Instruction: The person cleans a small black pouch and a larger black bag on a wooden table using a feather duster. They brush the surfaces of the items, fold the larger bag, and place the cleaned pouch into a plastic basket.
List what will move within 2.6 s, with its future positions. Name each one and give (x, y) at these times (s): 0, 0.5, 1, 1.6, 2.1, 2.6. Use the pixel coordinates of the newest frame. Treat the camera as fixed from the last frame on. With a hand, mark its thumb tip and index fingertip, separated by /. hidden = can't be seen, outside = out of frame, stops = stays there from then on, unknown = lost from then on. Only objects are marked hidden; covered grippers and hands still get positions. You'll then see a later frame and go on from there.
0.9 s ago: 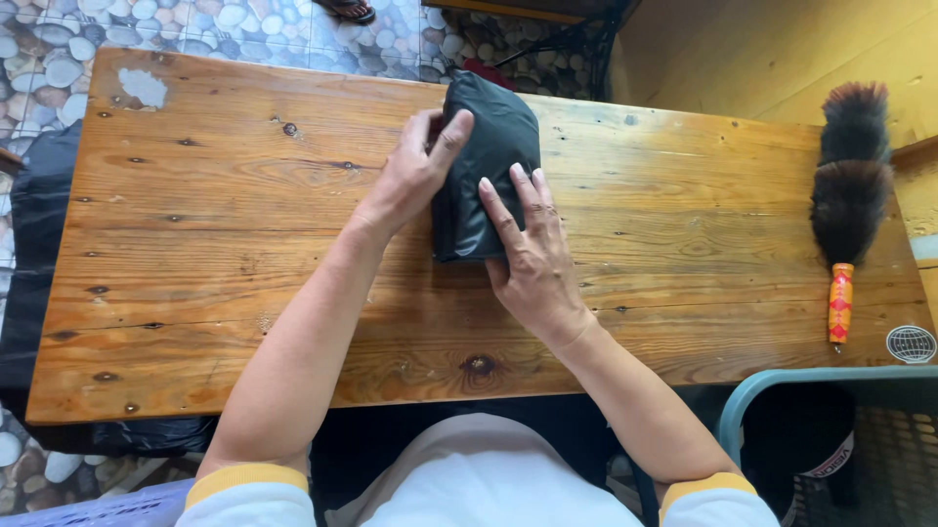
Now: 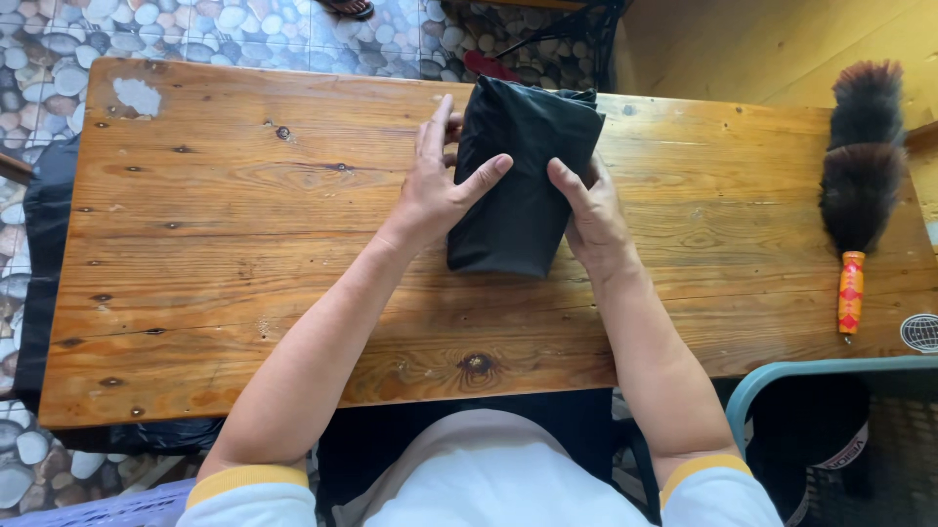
folded black bag: (523, 176) (520, 174) (468, 275) (468, 269) (466, 263) (493, 226)
left hand: (513, 160)/(454, 100) (510, 149)/(489, 146) (484, 217)/(468, 203) (495, 251)/(437, 186) (444, 225)/(379, 180) (478, 186)/(436, 135)
right hand: (548, 159)/(554, 137) (542, 166)/(573, 129) (451, 220)/(454, 156) (448, 199)/(452, 189) (459, 199)/(466, 198) (501, 170)/(514, 155)

